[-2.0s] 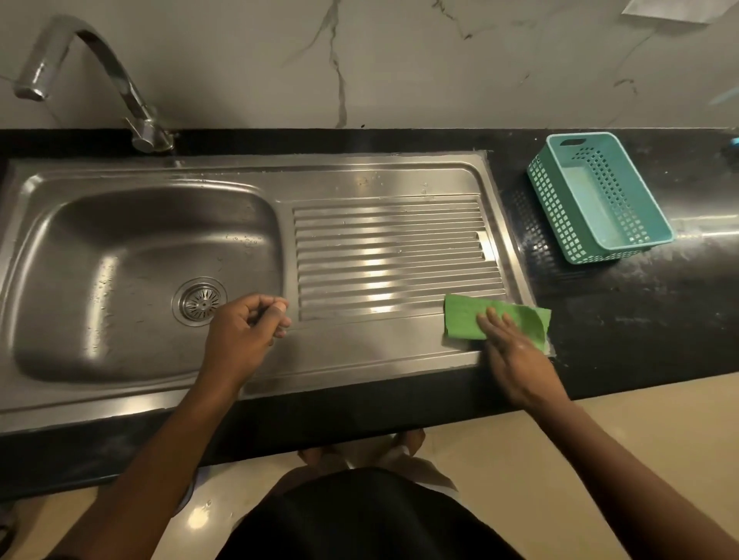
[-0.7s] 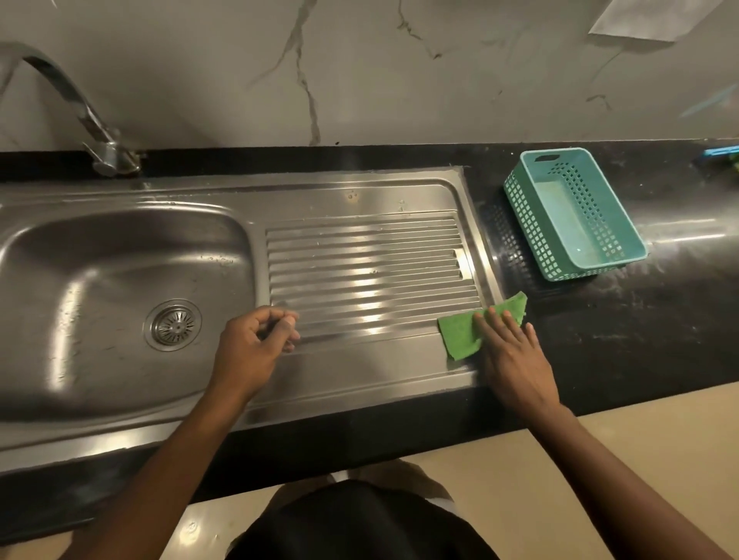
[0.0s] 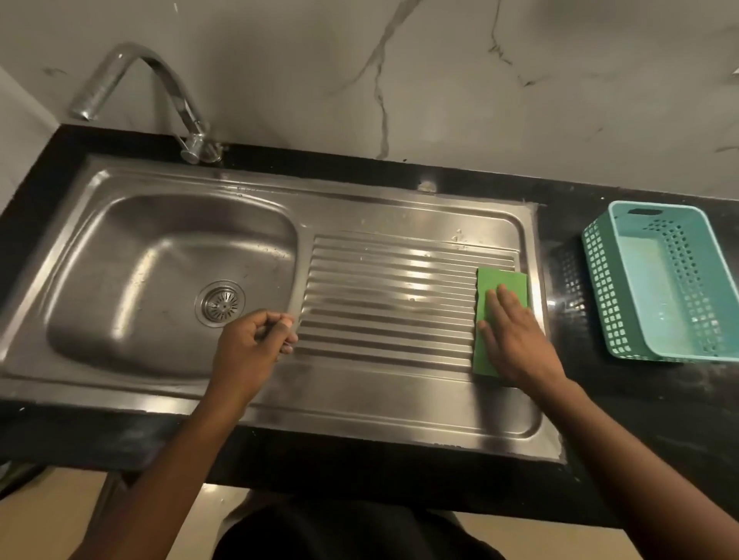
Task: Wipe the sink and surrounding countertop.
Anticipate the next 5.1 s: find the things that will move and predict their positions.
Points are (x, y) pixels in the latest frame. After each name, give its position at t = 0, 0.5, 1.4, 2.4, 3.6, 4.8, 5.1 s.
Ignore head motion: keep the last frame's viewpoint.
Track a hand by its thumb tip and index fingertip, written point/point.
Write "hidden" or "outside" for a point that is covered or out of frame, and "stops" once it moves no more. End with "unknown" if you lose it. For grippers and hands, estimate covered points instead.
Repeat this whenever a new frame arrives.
green cleaning cloth: (500, 318) (325, 295) (381, 303) (353, 281) (313, 260) (326, 256) (485, 280)
left hand: (285, 319)/(295, 317) (248, 308)/(257, 307) (253, 309)/(262, 308) (252, 305)/(260, 306) (265, 300)/(270, 303) (253, 297)/(260, 296) (255, 300)/(262, 301)
right hand: (483, 323)/(492, 292) (307, 323)/(317, 286) (355, 320)/(375, 293) (328, 296)/(349, 272) (287, 277)/(302, 251) (314, 283)/(323, 256) (465, 293)/(482, 273)

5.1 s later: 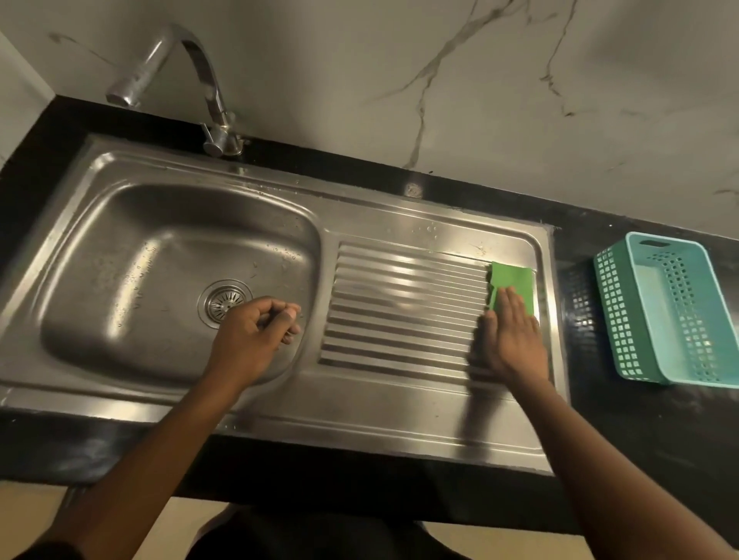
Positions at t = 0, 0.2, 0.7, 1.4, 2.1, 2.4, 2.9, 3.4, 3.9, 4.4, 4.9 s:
green cleaning cloth: (510, 300) (459, 304) (420, 288) (341, 287) (519, 282) (400, 254) (459, 248) (410, 229) (437, 222) (519, 284) (525, 382)
left hand: (290, 311)/(298, 312) (284, 316)/(292, 316) (299, 317)/(308, 320) (297, 325)/(306, 327) (292, 320)/(300, 319) (289, 313)/(296, 314) (305, 318)/(313, 319) (285, 331)/(291, 326) (296, 336)/(305, 334) (332, 342)/(344, 340) (388, 344)/(404, 344)
right hand: (491, 311)/(505, 291) (422, 296)/(448, 282) (399, 316)/(413, 288) (297, 319)/(309, 281) (481, 263)/(513, 261) (355, 251)/(391, 236) (440, 271)/(456, 248) (350, 220)/(394, 212) (414, 243)/(431, 219) (502, 322)/(513, 291) (548, 419)/(529, 396)

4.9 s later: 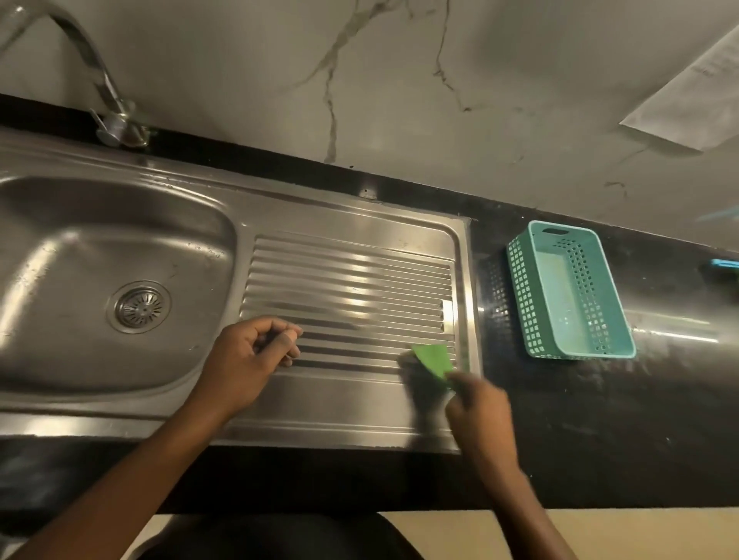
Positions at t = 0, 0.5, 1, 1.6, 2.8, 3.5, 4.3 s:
green cleaning cloth: (436, 364) (445, 310) (439, 341) (257, 344) (435, 380) (142, 409) (139, 416)
left hand: (291, 332)/(304, 330) (272, 355)/(285, 351) (243, 372)/(256, 365) (194, 385)/(205, 382) (174, 403)/(184, 404) (45, 393)/(52, 396) outside
right hand: (457, 398)/(440, 378) (439, 327)/(439, 311) (446, 379)/(436, 363) (272, 368)/(260, 337) (438, 428)/(433, 391) (158, 452)/(131, 423) (128, 429)/(112, 417)

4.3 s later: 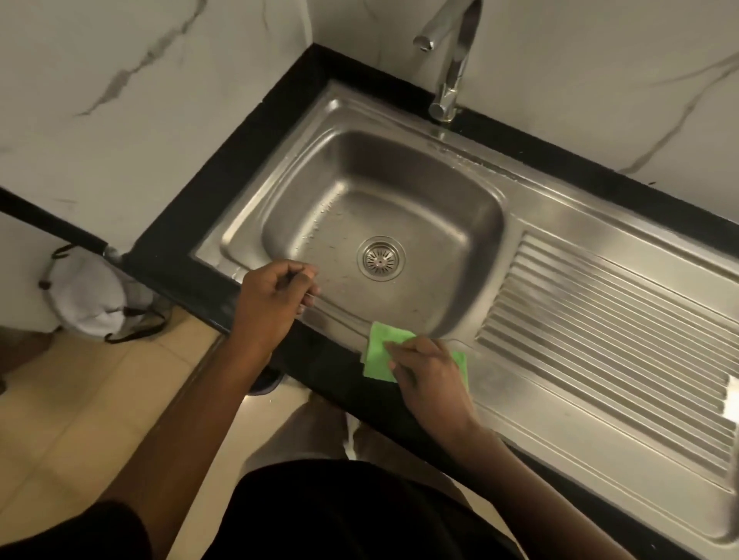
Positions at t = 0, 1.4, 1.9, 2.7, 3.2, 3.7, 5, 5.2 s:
green cleaning cloth: (406, 358) (211, 248) (309, 335) (258, 152) (219, 227) (295, 128) (331, 82) (321, 85)
left hand: (308, 272)/(316, 274) (196, 324)/(205, 324) (190, 308)/(197, 309) (173, 291)/(182, 297) (200, 266)/(207, 270) (212, 253)/(219, 259) (236, 207)/(245, 221) (238, 203)/(247, 220)
right hand: (398, 365)/(386, 349) (202, 254)/(189, 243) (303, 359)/(281, 354) (262, 152)/(258, 151) (225, 231)/(228, 226) (307, 133)/(301, 117) (346, 83)/(345, 79) (308, 88)/(313, 74)

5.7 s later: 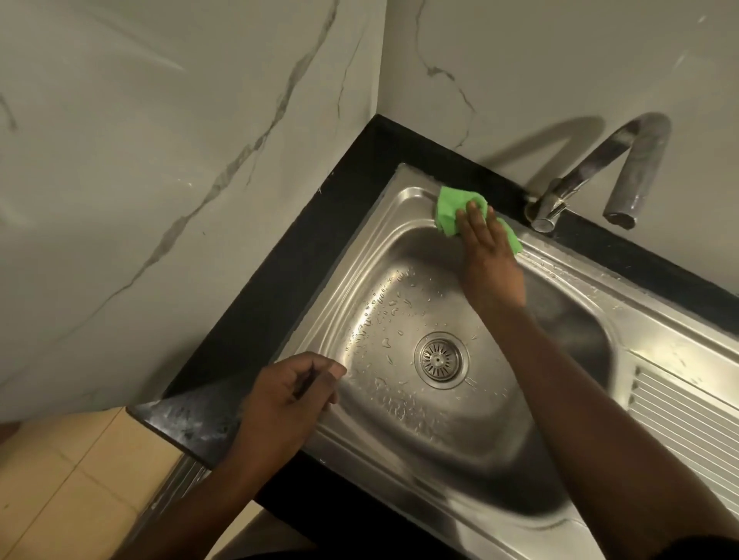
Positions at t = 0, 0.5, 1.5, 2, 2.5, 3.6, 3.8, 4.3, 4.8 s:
green cleaning cloth: (471, 217) (603, 290) (588, 275) (607, 243) (605, 285) outside (736, 367) (550, 279) (603, 416)
left hand: (335, 365)/(340, 379) (351, 383)/(357, 397) (381, 395)/(385, 410) (399, 400)/(397, 412) (436, 402)/(438, 422) (507, 458)/(494, 465) (495, 461)/(493, 476) (453, 443)/(458, 459) (517, 473)/(504, 475)
right hand: (476, 262)/(467, 210) (566, 323)/(600, 285) (576, 334)/(594, 270) (581, 266)/(603, 241) (601, 324)/(604, 279) outside (713, 386)/(718, 385) (568, 306)/(547, 267) (637, 482)/(600, 421)

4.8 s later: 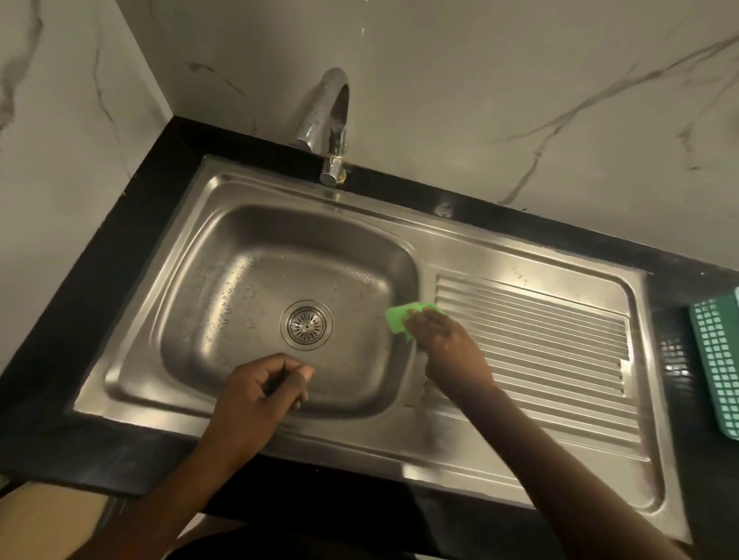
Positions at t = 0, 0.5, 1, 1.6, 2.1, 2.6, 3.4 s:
green cleaning cloth: (412, 319) (380, 424) (380, 439) (395, 479) outside outside outside
left hand: (306, 369)/(309, 379) (352, 401)/(353, 407) (367, 432)/(363, 409) (346, 480)/(344, 480) outside outside outside
right hand: (443, 359)/(412, 324) (403, 447)/(369, 421) (390, 434)/(363, 421) (412, 470)/(406, 451) outside outside outside

